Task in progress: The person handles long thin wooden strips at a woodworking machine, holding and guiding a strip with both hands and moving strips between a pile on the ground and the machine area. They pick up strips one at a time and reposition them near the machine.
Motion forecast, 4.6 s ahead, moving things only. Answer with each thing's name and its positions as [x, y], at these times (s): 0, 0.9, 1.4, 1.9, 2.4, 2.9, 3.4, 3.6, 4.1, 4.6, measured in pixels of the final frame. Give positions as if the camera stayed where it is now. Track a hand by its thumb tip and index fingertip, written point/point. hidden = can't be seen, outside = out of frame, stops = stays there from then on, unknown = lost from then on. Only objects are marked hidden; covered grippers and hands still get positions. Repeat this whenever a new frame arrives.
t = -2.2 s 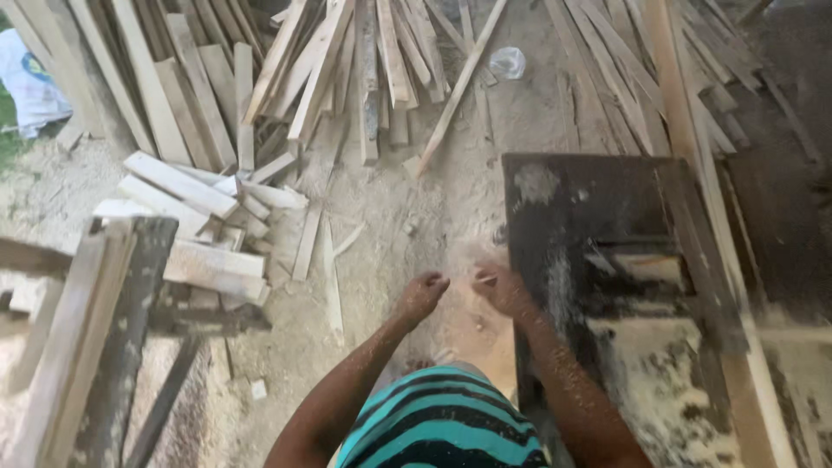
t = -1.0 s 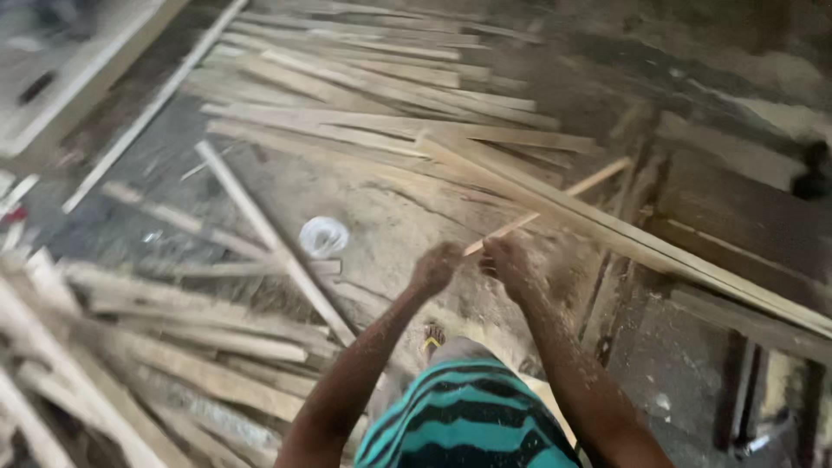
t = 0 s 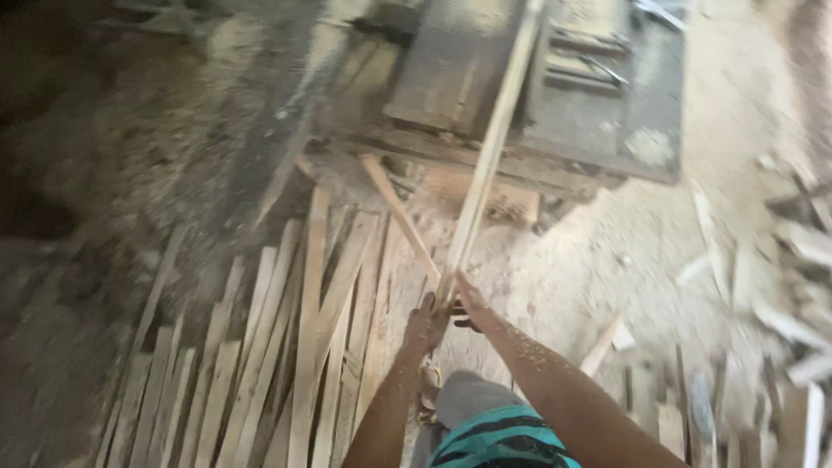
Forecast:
long thick pale wooden plank: [493, 130] [485, 162] [482, 166] [479, 166] [480, 164] [473, 181] [469, 189] stops
long thin wooden slat: [502, 134] [497, 180] [497, 186] [495, 188] [495, 188] [490, 205] [488, 223] [488, 222] [488, 233] [487, 235]
left hand: [449, 306]/[431, 297] [439, 315]/[424, 309] [434, 326]/[420, 317] [430, 338]/[415, 328] [423, 350]/[412, 340] [416, 370]/[404, 359] [409, 388]/[394, 369] [408, 395]/[395, 378] [407, 405]/[395, 388] [405, 418]/[392, 401]
right hand: [458, 268]/[450, 288] [463, 284]/[463, 309] [466, 297]/[459, 330] [461, 309]/[455, 340] [460, 322]/[452, 353] [456, 345]/[451, 372] [455, 364]/[448, 393] [455, 371]/[449, 398] [453, 384]/[448, 409] [454, 396]/[448, 420]

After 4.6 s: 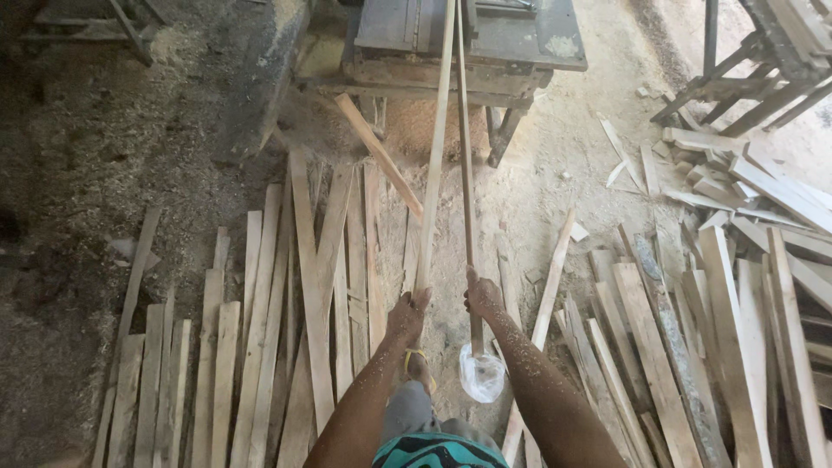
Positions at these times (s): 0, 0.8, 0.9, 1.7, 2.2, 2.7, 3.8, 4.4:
long thick pale wooden plank: [442, 104] [442, 115] [442, 118] [440, 143] [437, 162] [435, 183] [431, 229] [429, 244]
long thin wooden slat: [464, 130] [464, 142] [464, 145] [468, 169] [469, 187] [469, 206] [470, 241] [467, 267]
left hand: [430, 292]/[412, 297] [431, 303]/[413, 307] [430, 306]/[414, 310] [430, 323]/[413, 327] [428, 337]/[412, 341] [427, 356]/[409, 355] [423, 394]/[403, 389] [421, 411]/[401, 404]
right hand: [469, 263]/[467, 293] [467, 276]/[466, 308] [466, 279]/[466, 311] [470, 294]/[470, 322] [473, 310]/[473, 340] [475, 330]/[476, 353] [475, 371]/[476, 367] [470, 393]/[473, 383]

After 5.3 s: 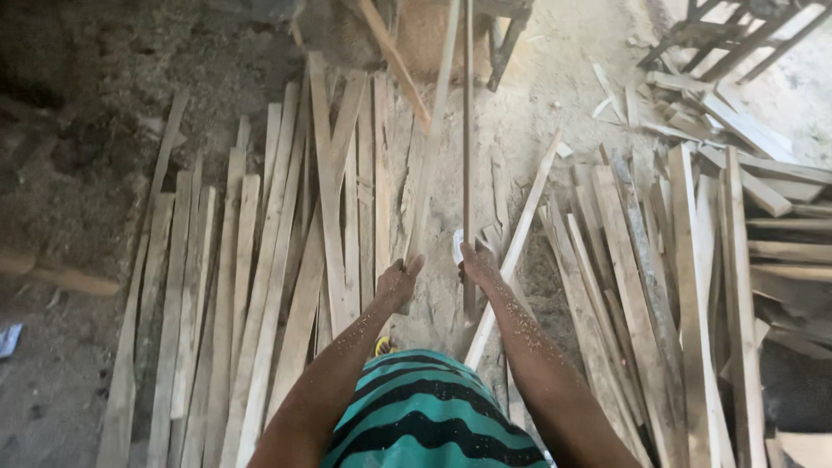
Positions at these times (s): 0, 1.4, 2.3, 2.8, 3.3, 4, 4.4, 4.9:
long thick pale wooden plank: [437, 117] [417, 189] [405, 26] outside stops
long thin wooden slat: [468, 137] [468, 210] [450, 40] [458, 46] [506, 101] [538, 65] [598, 15] outside
left hand: [424, 257]/[403, 262] [385, 346]/[411, 355] [387, 122]/[380, 144] [456, 82]/[449, 108] [517, 190]/[520, 202] [543, 114]/[547, 122] [593, 87]/[593, 96] [638, 44]/[637, 51]
right hand: [462, 242]/[465, 240] [477, 399]/[485, 355] [461, 184]/[467, 161] [471, 198]/[481, 171] [508, 216]/[543, 194] [572, 254]/[588, 249] [575, 149]/[607, 150] [626, 85]/[652, 89]

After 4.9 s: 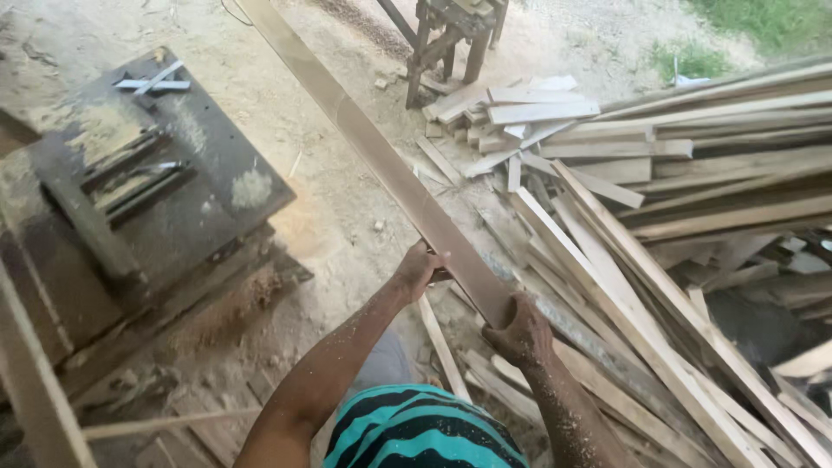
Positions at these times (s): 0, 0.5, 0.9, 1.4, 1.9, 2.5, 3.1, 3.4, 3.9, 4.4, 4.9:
long thin wooden slat: [410, 195] [365, 71] [345, 1] outside outside outside outside outside outside hidden hidden
left hand: [449, 253]/[449, 244] [419, 149]/[425, 150] [369, 51]/[364, 48] outside outside outside outside outside outside outside [79, 14]/[75, 30]
right hand: [485, 328]/[509, 300] [432, 182]/[453, 163] [407, 116]/[428, 102] [402, 28]/[422, 14] outside outside outside outside outside outside [41, 12]/[40, 27]

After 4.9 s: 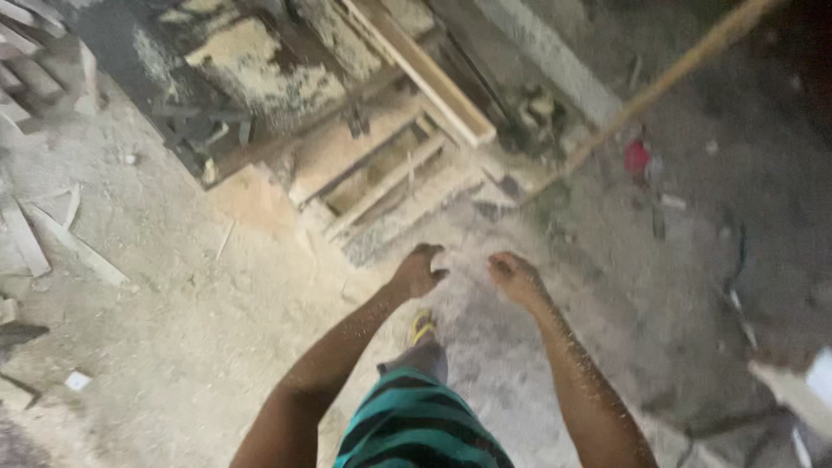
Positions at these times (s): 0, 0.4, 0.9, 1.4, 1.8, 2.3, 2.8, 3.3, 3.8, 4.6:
long thick pale wooden plank: [410, 58] [410, 58] [444, 29] [521, 127] [660, 271] [763, 368] outside outside outside outside
left hand: [445, 269]/[442, 244] [481, 211]/[472, 195] [498, 218]/[476, 216] [517, 267]/[493, 263] [595, 313]/[549, 319] [658, 369]/[624, 373] [695, 398]/[652, 403] [741, 433]/[702, 439] [736, 430]/[693, 431] [741, 422]/[703, 425]
right hand: [490, 262]/[494, 255] [478, 196]/[485, 185] [458, 167]/[458, 161] [518, 264]/[516, 258] [620, 386]/[615, 362] [693, 445]/[665, 393] outside/[744, 462] outside outside outside/[760, 457]

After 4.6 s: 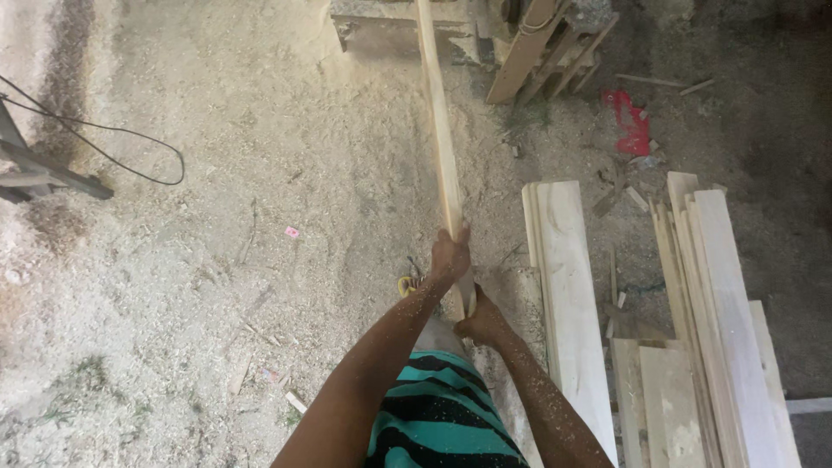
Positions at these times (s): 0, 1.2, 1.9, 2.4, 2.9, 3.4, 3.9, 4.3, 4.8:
long thick pale wooden plank: [446, 169] [435, 154] [436, 146] [434, 134] [428, 128] [423, 115] [424, 110] [423, 103] [421, 94]
left hand: [468, 223]/[451, 237] [455, 233]/[445, 251] [455, 216]/[444, 238] [453, 206]/[443, 228] [452, 217]/[436, 233] [447, 223]/[428, 228] [447, 218]/[432, 226] [446, 206]/[433, 225] [444, 195]/[428, 214]
right hand: [458, 329]/[470, 283] [443, 310]/[451, 271] [441, 292]/[451, 251] [441, 282]/[451, 241] [432, 286]/[443, 249] [417, 286]/[435, 241] [414, 273]/[433, 230] [413, 269]/[435, 218] [413, 256]/[434, 217]

